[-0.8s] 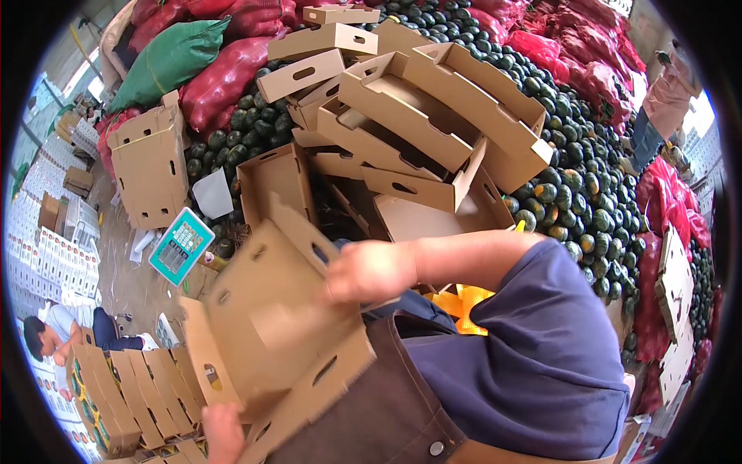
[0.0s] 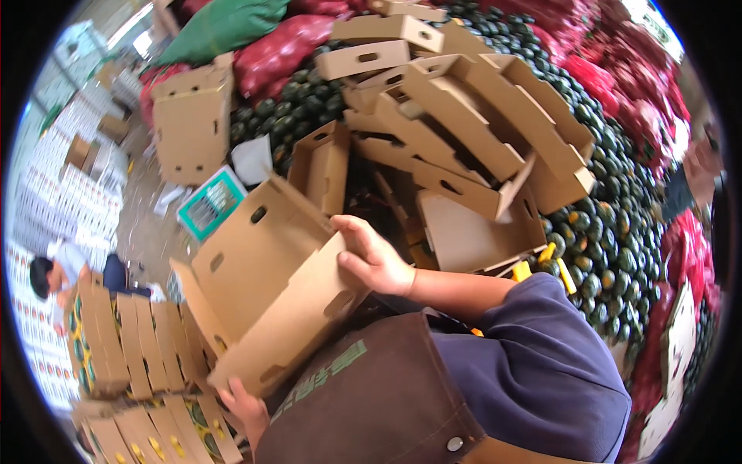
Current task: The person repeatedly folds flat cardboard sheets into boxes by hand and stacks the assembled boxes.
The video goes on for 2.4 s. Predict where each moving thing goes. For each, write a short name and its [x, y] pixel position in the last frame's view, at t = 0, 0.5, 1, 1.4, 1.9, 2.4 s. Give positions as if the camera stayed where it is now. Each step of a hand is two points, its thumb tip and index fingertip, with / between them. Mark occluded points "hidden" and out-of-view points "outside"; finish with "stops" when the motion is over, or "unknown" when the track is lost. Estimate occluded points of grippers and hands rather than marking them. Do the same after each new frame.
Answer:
brown cardboard tray box: [264, 278] [285, 286] [194, 234] [258, 343] [281, 313] [290, 284]
left hand: [234, 385]/[222, 369] [311, 386]/[306, 370] [218, 354]/[209, 316] [149, 362]/[147, 331] [275, 397]/[275, 381] [303, 366]/[294, 345]
right hand: [343, 257]/[335, 220] [380, 327]/[372, 321] [330, 177]/[300, 197] [295, 208]/[311, 213] [401, 296]/[371, 294] [376, 304]/[361, 287]

